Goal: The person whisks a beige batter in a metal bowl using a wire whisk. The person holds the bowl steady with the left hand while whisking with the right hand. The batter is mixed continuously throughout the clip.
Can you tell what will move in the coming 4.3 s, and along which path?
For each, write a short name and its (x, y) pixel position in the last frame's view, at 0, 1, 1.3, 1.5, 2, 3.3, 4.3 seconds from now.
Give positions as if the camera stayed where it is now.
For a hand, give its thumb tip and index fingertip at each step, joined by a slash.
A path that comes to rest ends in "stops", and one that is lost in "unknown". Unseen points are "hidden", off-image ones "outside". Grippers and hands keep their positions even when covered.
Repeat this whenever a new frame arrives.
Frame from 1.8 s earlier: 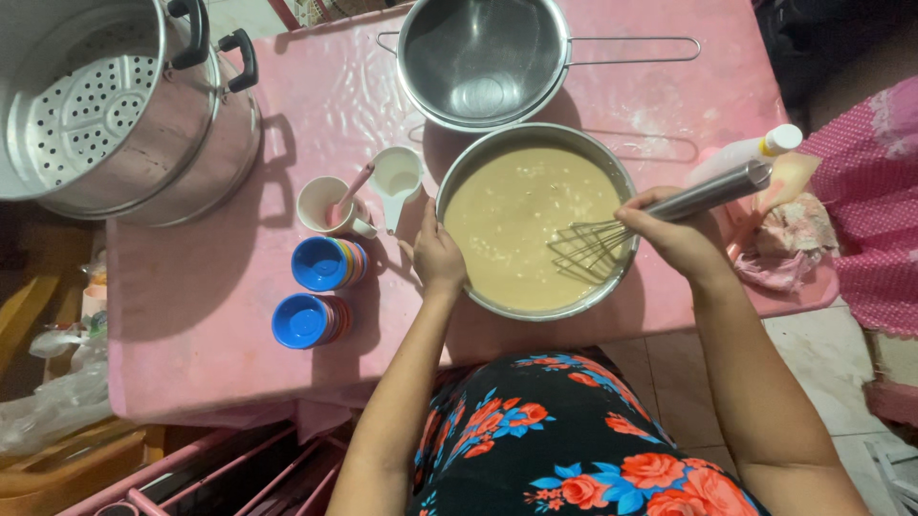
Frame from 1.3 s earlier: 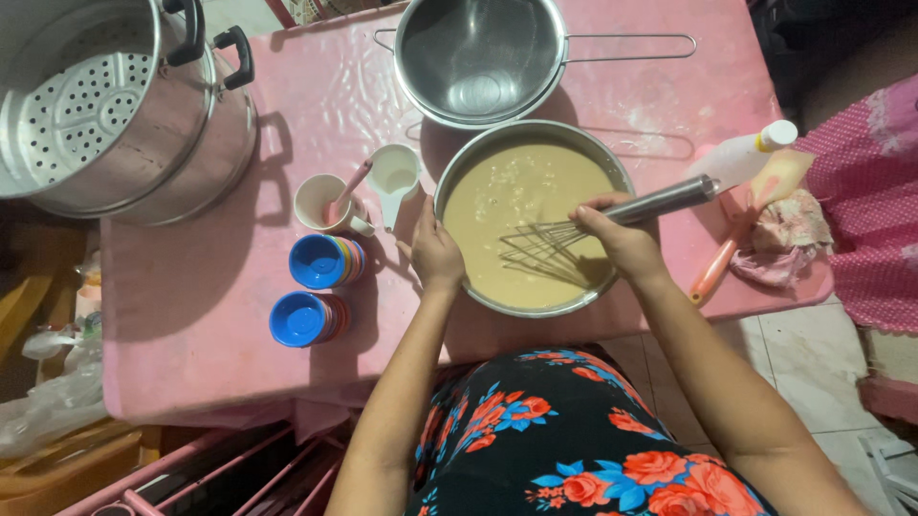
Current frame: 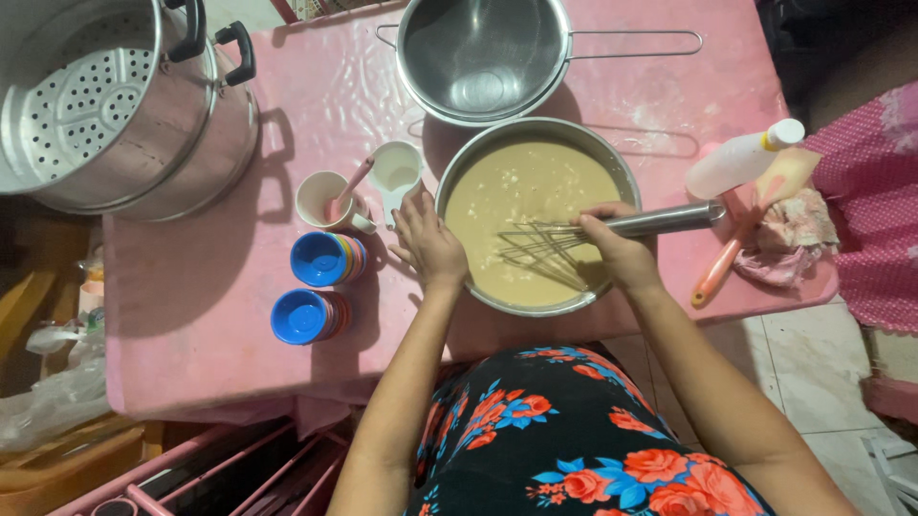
metal wire whisk: (617, 226) (683, 204) (689, 195) (627, 195) (684, 196) (689, 211) (626, 210)
right hand: (580, 216)/(589, 207) (640, 208)/(645, 204) (663, 176)/(672, 177) (598, 177)/(615, 175) (645, 205)/(648, 192) (644, 220)/(652, 214) (588, 203)/(602, 192)

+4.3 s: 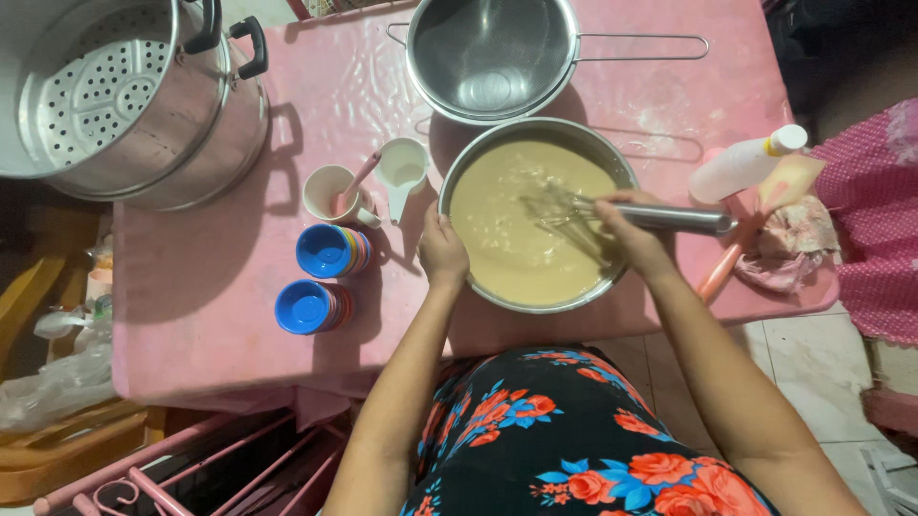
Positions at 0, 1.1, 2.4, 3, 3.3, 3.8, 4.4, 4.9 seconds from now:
metal wire whisk: (628, 214) (620, 251) (608, 233) (630, 216) (639, 227) (682, 207) (663, 255) (599, 217)
right hand: (590, 206)/(605, 196) (588, 253)/(590, 243) (575, 231)/(580, 220) (592, 217)/(598, 202) (612, 225)/(618, 219) (658, 197)/(662, 187) (623, 270)/(621, 256) (569, 207)/(575, 202)

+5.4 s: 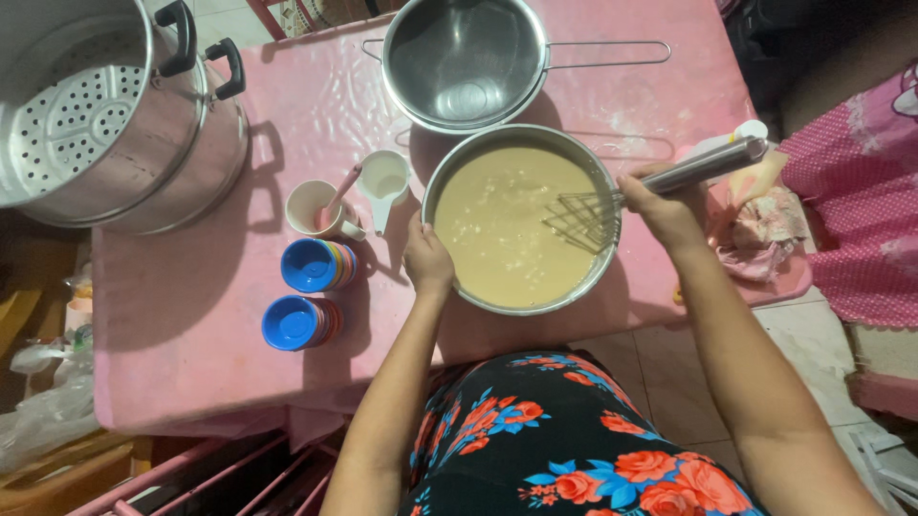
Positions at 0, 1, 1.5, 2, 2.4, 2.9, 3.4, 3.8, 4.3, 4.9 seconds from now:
metal wire whisk: (660, 182) (589, 218) (618, 199) (657, 225) (668, 191) (620, 233) (593, 215) (661, 200) (625, 219) (601, 193)
right hand: (613, 183)/(623, 177) (553, 212)/(566, 206) (578, 197)/(591, 189) (621, 225)/(634, 214) (644, 176)/(656, 173) (584, 240)/(591, 231) (557, 208)/(567, 206) (612, 203)/(626, 194) (584, 230)/(603, 219) (579, 178)/(588, 174)

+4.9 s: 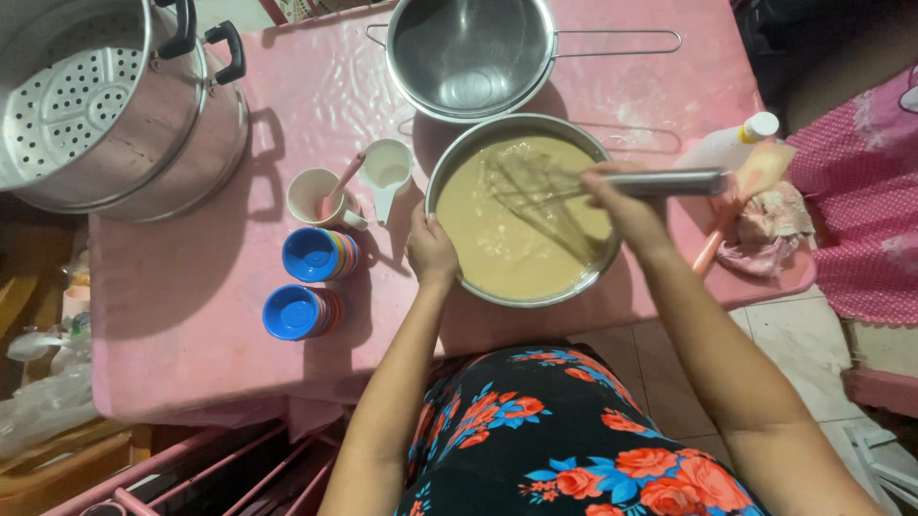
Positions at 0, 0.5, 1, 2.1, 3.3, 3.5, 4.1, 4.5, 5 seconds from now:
metal wire whisk: (608, 183) (655, 186) (618, 208) (681, 148) (640, 201) (654, 178) (667, 196) (599, 201) (709, 174)
right hand: (587, 169)/(595, 164) (613, 195)/(625, 188) (579, 213)/(590, 207) (652, 142)/(662, 142) (602, 209)/(611, 203) (612, 179)/(626, 173) (625, 209)/(637, 205) (562, 197)/(569, 191) (671, 168)/(670, 171)

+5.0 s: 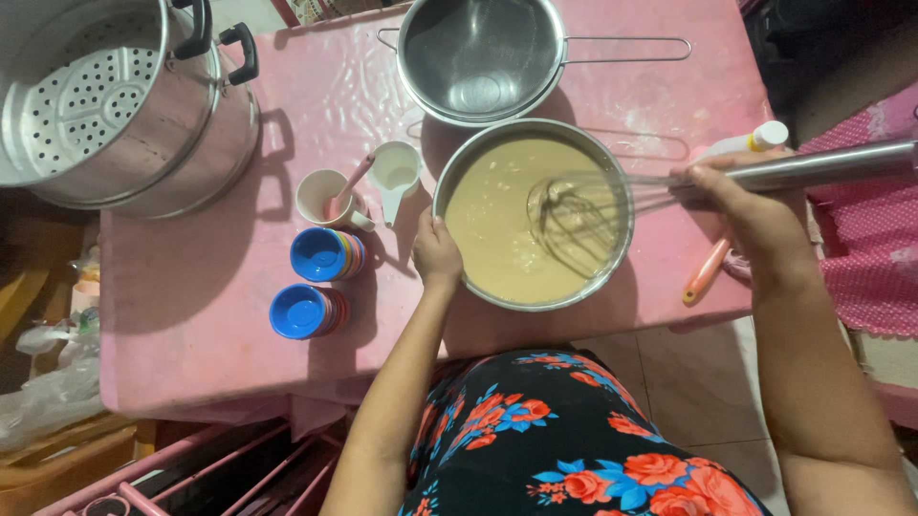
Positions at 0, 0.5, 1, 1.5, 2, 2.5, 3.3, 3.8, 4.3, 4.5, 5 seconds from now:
metal wire whisk: (717, 179) (582, 209) (629, 187) (661, 209) (614, 221) (709, 170) (641, 186) (672, 190) (623, 216) (675, 196) (624, 212)
right hand: (679, 173)/(678, 176) (559, 198)/(568, 195) (586, 186)/(600, 170) (622, 216)/(631, 208) (583, 218)/(589, 211) (682, 156)/(690, 157) (606, 179)/(613, 175) (627, 197)/(640, 190) (585, 215)/(597, 212) (623, 200)/(636, 195) (581, 213)/(596, 207)

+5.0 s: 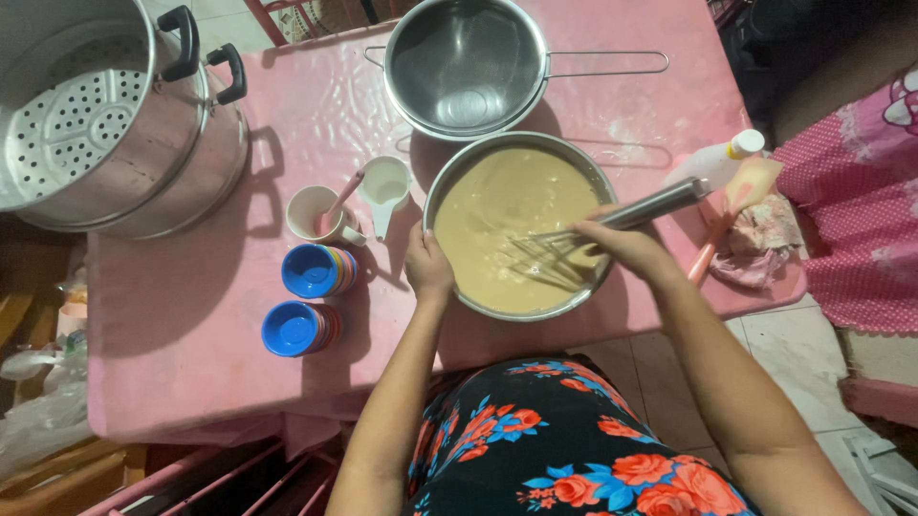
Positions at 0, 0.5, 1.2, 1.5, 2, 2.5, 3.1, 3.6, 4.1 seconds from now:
metal wire whisk: (610, 221) (587, 216) (693, 178) (580, 216) (636, 195) (656, 213) (629, 229) (593, 225) (674, 179)
right hand: (568, 223)/(583, 217) (562, 209)/(567, 207) (667, 160)/(678, 163) (556, 204)/(563, 200) (595, 192)/(610, 181) (617, 218)/(626, 213) (589, 237)/(596, 230) (559, 216)/(569, 211) (653, 162)/(660, 167)

